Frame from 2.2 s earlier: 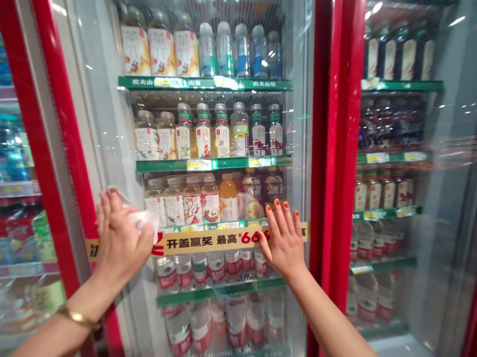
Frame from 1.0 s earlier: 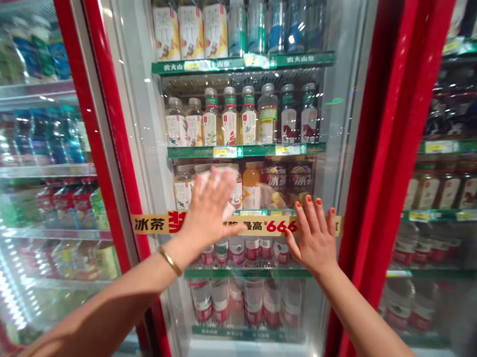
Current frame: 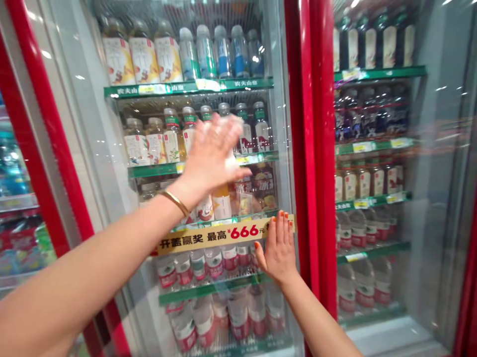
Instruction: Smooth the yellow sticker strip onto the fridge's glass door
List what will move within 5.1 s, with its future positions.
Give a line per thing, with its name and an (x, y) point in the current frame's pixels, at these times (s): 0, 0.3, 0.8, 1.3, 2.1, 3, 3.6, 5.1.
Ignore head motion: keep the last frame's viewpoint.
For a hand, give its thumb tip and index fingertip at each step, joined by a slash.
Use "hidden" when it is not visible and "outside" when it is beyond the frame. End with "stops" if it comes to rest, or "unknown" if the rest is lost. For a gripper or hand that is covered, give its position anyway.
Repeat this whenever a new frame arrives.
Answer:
white folded wipe: (226, 157) (232, 169) (167, 237) (145, 284) (213, 291) (214, 278) (221, 290) (204, 283)
left hand: (248, 174)/(237, 129) (239, 193)/(248, 159) (184, 254)/(189, 222) (166, 270)/(146, 251) (231, 305)/(226, 277) (223, 278)/(204, 251) (241, 310)/(233, 274) (223, 286)/(216, 261)
right hand: (257, 239)/(272, 219) (261, 240)/(271, 218) (260, 239)/(272, 217) (260, 239)/(271, 218) (261, 239)/(271, 218) (262, 239)/(271, 218) (263, 239)/(272, 218) (255, 243)/(256, 225)

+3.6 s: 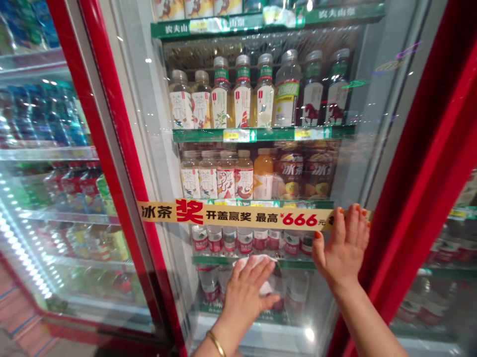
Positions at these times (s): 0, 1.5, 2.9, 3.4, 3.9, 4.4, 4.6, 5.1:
white folded wipe: (259, 273) (244, 263) (226, 222) (251, 201) (280, 158) (303, 150) (266, 231) (233, 244)
left hand: (280, 297)/(274, 261) (261, 270)/(260, 245) (243, 227)/(222, 198) (267, 211)/(255, 171) (294, 189)/(305, 139) (316, 185)/(330, 138) (260, 260)/(282, 243) (232, 264)/(251, 247)
right hand: (315, 232)/(340, 212) (303, 235)/(317, 217) (304, 239)/(319, 221) (298, 251)/(319, 235) (298, 251)/(330, 237) (296, 251)/(329, 236) (294, 251)/(320, 237) (295, 251)/(314, 238)

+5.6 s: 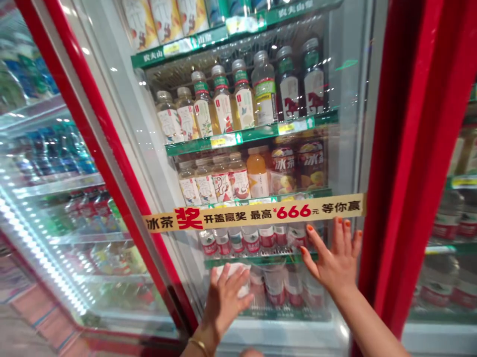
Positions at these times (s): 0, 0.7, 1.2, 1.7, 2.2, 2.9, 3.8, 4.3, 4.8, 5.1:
white folded wipe: (236, 279) hidden hidden (197, 255) (195, 241) (241, 254) (238, 233) (244, 244) (253, 246) (231, 254)
left hand: (251, 290)/(249, 267) (210, 268)/(182, 261) (205, 254)/(176, 246) (210, 246)/(181, 236) (213, 242)/(183, 228) (264, 267)/(240, 229) (260, 230)/(222, 207) (258, 243)/(231, 220) (265, 243)/(233, 219) (253, 251)/(227, 227)

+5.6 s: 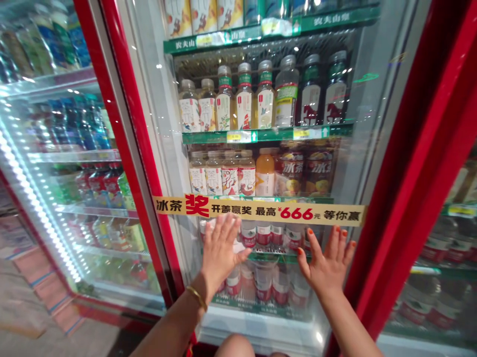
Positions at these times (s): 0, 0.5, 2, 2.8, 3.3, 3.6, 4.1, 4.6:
white folded wipe: (230, 241) (280, 231) (285, 195) (367, 102) (353, 54) (317, 91) (281, 75) (239, 40)
left hand: (247, 247)/(233, 218) (307, 267)/(279, 212) (225, 236)/(220, 221) (199, 199)/(189, 177) (204, 203)/(189, 178) (204, 203)/(190, 178) (208, 198)/(195, 174) (209, 199)/(192, 174)
right hand: (298, 244)/(309, 229) (295, 282)/(299, 235) (251, 227)/(271, 194) (305, 124)/(350, 90) (288, 97)/(325, 39) (278, 145)/(283, 98) (250, 136)/(251, 85) (214, 111)/(211, 61)

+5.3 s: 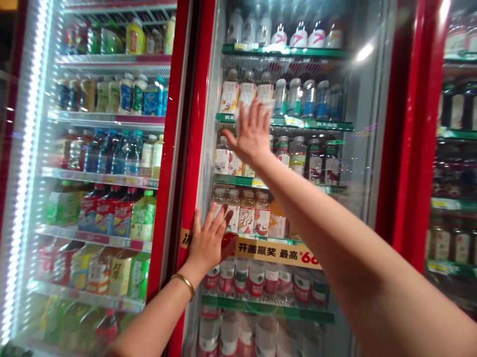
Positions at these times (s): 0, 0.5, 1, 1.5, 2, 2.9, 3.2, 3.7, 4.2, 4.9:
white folded wipe: (250, 115) (346, 151) (340, 221) (301, 279) (284, 302) (292, 261) (347, 227) (326, 204) (313, 197) (298, 266)
right hand: (222, 128)/(243, 104) (316, 159)/(333, 138) (304, 232)/(329, 213) (272, 296)/(275, 268) (262, 319)/(271, 292) (274, 286)/(275, 260) (313, 240)/(331, 220) (294, 220)/(305, 196) (281, 214)/(292, 189) (283, 293)/(279, 264)

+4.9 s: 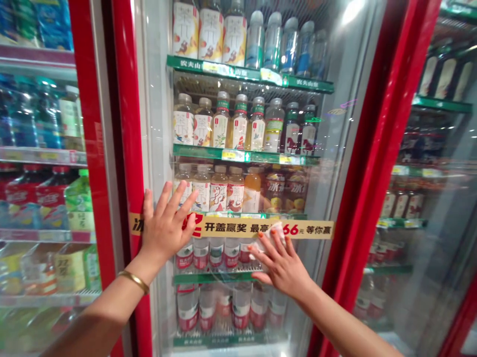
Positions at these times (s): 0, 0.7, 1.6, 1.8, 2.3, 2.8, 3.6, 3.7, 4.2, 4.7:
white folded wipe: (269, 239) (323, 216) (315, 225) (259, 260) (274, 287) (284, 297) (257, 262) (289, 256) (301, 219) (297, 203)
left hand: (193, 215)/(197, 193) (192, 215)/(197, 193) (195, 216)/(199, 194) (213, 243)/(219, 223) (207, 252)/(212, 235) stops
right hand: (254, 265)/(249, 240) (285, 229)/(310, 209) (279, 235)/(300, 217) (240, 281)/(242, 257) (246, 296)/(255, 277) (256, 299)/(274, 283) (237, 278)/(241, 256) (259, 263)/(270, 243) (271, 236)/(280, 211) (270, 226)/(275, 200)

